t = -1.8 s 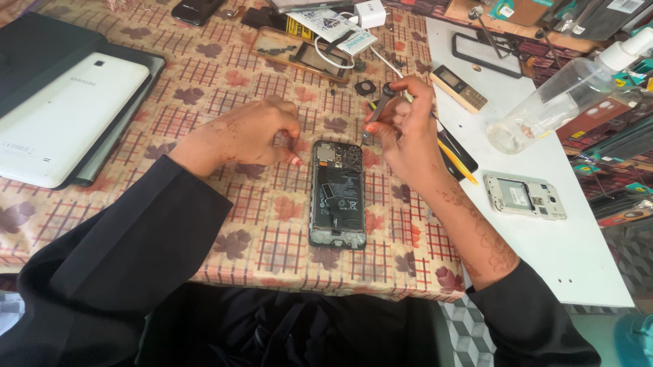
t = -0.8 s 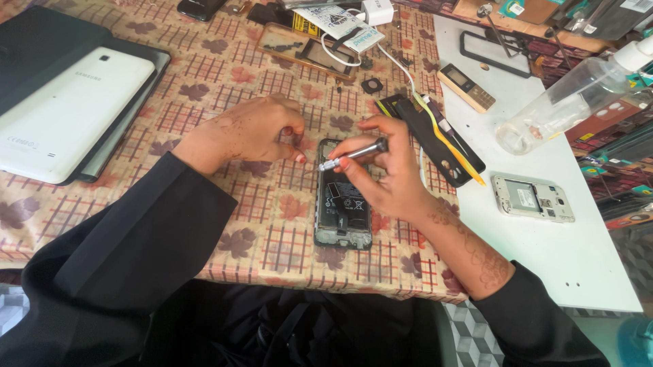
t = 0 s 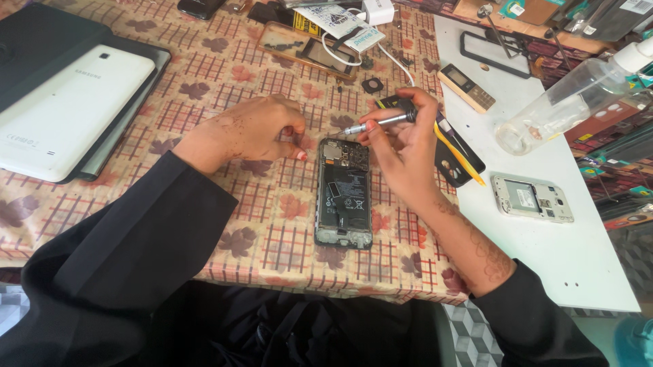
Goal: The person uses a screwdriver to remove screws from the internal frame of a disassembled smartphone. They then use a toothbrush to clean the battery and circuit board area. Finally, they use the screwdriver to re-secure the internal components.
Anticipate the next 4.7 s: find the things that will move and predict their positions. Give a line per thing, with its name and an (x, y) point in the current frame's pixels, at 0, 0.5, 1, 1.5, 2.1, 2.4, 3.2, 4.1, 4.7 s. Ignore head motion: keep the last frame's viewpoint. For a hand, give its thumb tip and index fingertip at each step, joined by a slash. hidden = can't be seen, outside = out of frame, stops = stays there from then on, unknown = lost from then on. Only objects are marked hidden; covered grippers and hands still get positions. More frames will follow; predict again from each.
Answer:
silver precision screwdriver: (377, 123) (374, 123) (373, 123) (361, 125) (333, 107) (337, 105) stops
left hand: (298, 158)/(292, 138) (301, 161)/(291, 142) (302, 163)/(294, 142) (305, 161)/(321, 140) (307, 159)/(318, 142) (305, 160)/(316, 140) (309, 144)/(318, 137) (304, 142)/(317, 139) (302, 140)/(317, 138)
right hand: (372, 123)/(398, 95) (369, 123)/(392, 94) (368, 125)/(389, 96) (356, 127)/(376, 108) (334, 114)/(337, 69) (324, 112)/(351, 64) (329, 116)/(357, 68) (337, 112)/(353, 62) (334, 114)/(355, 68)

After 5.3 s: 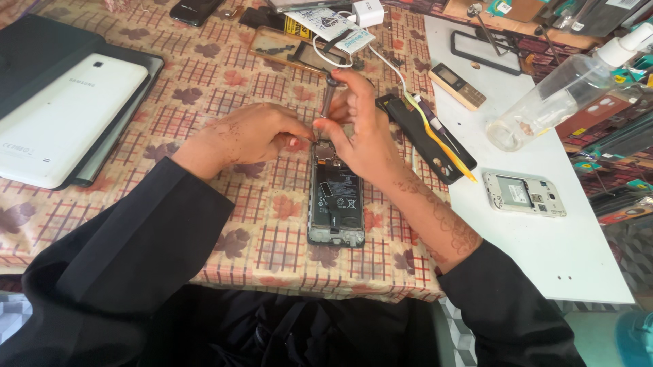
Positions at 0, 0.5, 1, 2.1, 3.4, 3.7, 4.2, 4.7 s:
silver precision screwdriver: (328, 105) (334, 103) (325, 107) (328, 105) (338, 96) (341, 106) (329, 115) (333, 115)
left hand: (297, 144)/(309, 141) (289, 143)/(306, 141) (279, 163)/(277, 147) (294, 146)/(290, 144) (289, 150)/(297, 145) (290, 151)/(291, 139) (287, 151)/(286, 137) (285, 149)/(285, 136)
right hand: (319, 119)/(339, 70) (317, 124)/(352, 71) (313, 124)/(333, 82) (320, 115)/(343, 77) (332, 118)/(358, 68) (331, 118)/(366, 77) (319, 125)/(355, 90) (324, 123)/(360, 88)

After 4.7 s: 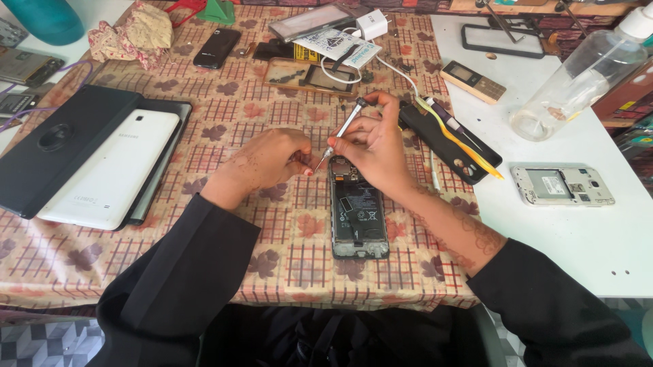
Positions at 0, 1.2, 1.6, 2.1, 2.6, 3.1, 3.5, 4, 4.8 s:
silver precision screwdriver: (343, 131) (375, 130) (373, 131) (373, 132) (373, 131) (374, 130) (373, 130) (374, 129) (382, 114)
left hand: (303, 170)/(300, 158) (346, 213)/(364, 186) (347, 215)/(362, 186) (348, 215)/(362, 186) (347, 215)/(360, 185) (345, 214)/(360, 184) (347, 214)/(362, 184) (345, 214)/(362, 183) (350, 215)/(367, 182)
right hand: (336, 140)/(365, 101) (382, 142)/(369, 88) (379, 143)/(368, 91) (380, 142)/(368, 90) (380, 141)/(368, 88) (381, 141)/(368, 86) (379, 139)/(370, 85) (382, 140)/(370, 86) (389, 128)/(381, 71)

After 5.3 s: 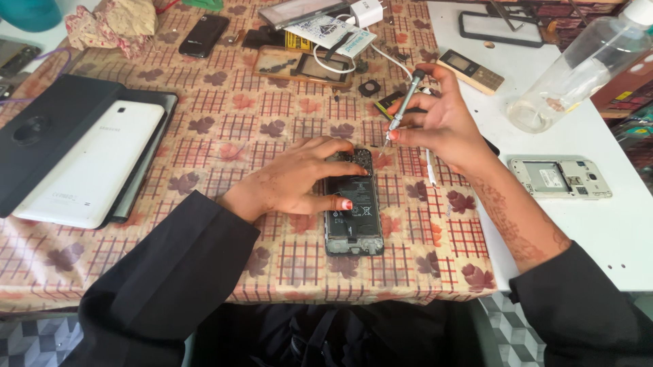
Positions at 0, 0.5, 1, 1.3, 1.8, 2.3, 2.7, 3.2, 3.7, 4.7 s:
silver precision screwdriver: (402, 108) (389, 119) (387, 120) (385, 120) (385, 134) (380, 138) (380, 132) stops
left hand: (344, 209)/(361, 174) (347, 211)/(362, 171) (347, 211)/(361, 172) (347, 212)/(361, 172) (345, 211)/(358, 173) (344, 211)/(355, 176) (337, 211)/(348, 170) (333, 205)/(343, 153) (336, 204)/(343, 152) (304, 151)/(318, 132)
right hand: (398, 135)/(418, 67) (384, 152)/(401, 78) (382, 153)/(396, 83) (381, 153)/(394, 83) (372, 162)/(392, 105) (377, 165)/(393, 120) (375, 163)/(392, 111) (376, 149)/(385, 99) (372, 149)/(384, 97) (372, 157)/(390, 104)

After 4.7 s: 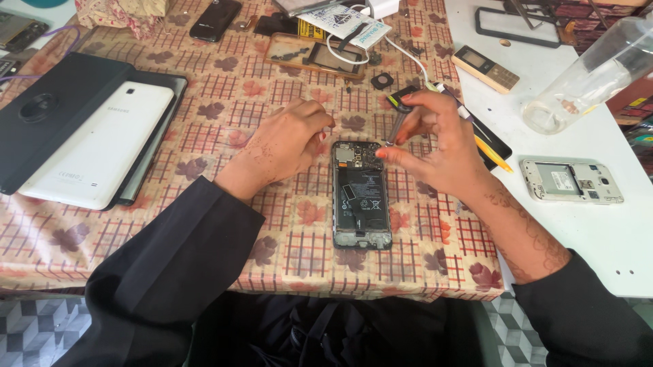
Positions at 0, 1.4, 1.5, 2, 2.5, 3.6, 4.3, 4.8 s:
silver precision screwdriver: (396, 126) (394, 128) (390, 126) (393, 128) (395, 130) (396, 131) (400, 124) (407, 136)
left hand: (314, 142)/(329, 124) (317, 145)/(328, 126) (316, 145)/(327, 127) (318, 146)/(328, 126) (317, 146)/(328, 128) (318, 146)/(328, 129) (340, 162)/(340, 143) (338, 167)/(342, 143)
right hand: (384, 152)/(407, 98) (380, 148)/(405, 96) (387, 151)/(407, 101) (392, 140)/(410, 98) (389, 138)/(412, 96) (388, 145)/(422, 110) (387, 143)/(421, 95) (396, 139)/(405, 98)

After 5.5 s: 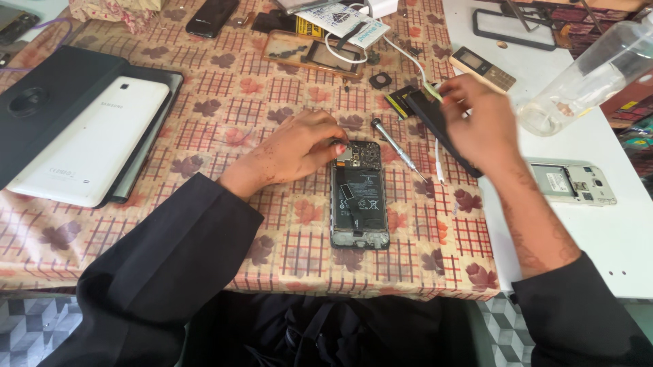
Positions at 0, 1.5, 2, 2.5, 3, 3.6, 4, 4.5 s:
yellow toothbrush: (439, 97) (433, 150) (433, 155) (434, 159) (431, 171) (429, 176) (405, 193) (411, 177)
left hand: (345, 152)/(343, 142) (338, 189)/(345, 167) (336, 190)/(344, 168) (336, 190)/(344, 168) (338, 189)/(344, 166) (336, 190)/(344, 166) (339, 190)/(347, 165) (340, 187)/(342, 162)
right hand: (445, 102)/(443, 87) (448, 157)/(440, 145) (449, 162)/(439, 149) (450, 165)/(437, 152) (443, 179)/(428, 166) (440, 182)/(431, 168) (420, 200)/(403, 188) (428, 182)/(417, 174)

